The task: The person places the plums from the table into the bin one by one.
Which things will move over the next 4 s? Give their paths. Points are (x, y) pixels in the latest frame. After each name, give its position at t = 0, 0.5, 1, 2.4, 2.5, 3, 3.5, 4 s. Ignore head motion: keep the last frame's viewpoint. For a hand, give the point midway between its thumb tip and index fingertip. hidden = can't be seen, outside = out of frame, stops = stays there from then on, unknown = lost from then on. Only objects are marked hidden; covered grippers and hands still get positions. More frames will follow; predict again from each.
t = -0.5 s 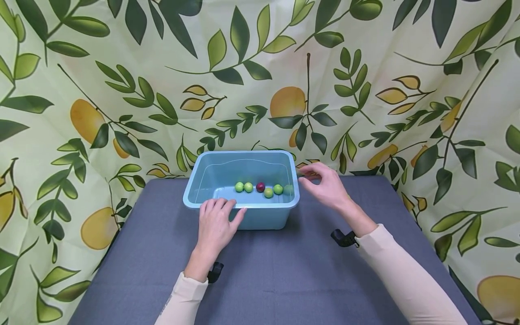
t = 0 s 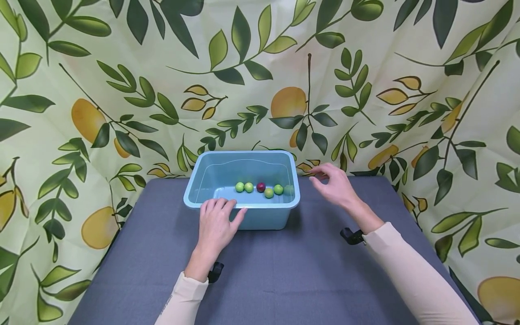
yellow-green plum: hidden hidden hidden (344, 199) (343, 199) (339, 205) (335, 208) (328, 211)
right hand: (314, 176) (325, 178) (337, 180) (346, 199) (346, 200) (342, 206) (336, 209) (330, 211)

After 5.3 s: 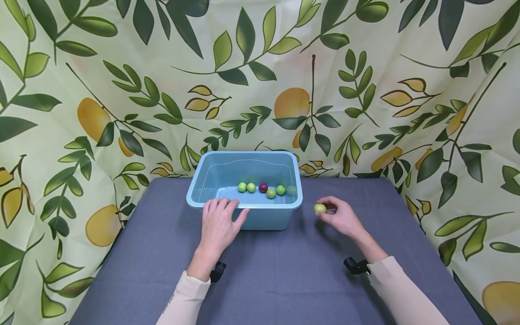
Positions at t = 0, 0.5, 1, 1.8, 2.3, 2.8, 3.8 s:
yellow-green plum: (319, 209) (318, 206) (318, 200) (309, 187) (298, 183) (293, 181) hidden
right hand: (321, 210) (319, 208) (318, 201) (309, 187) (299, 184) stops

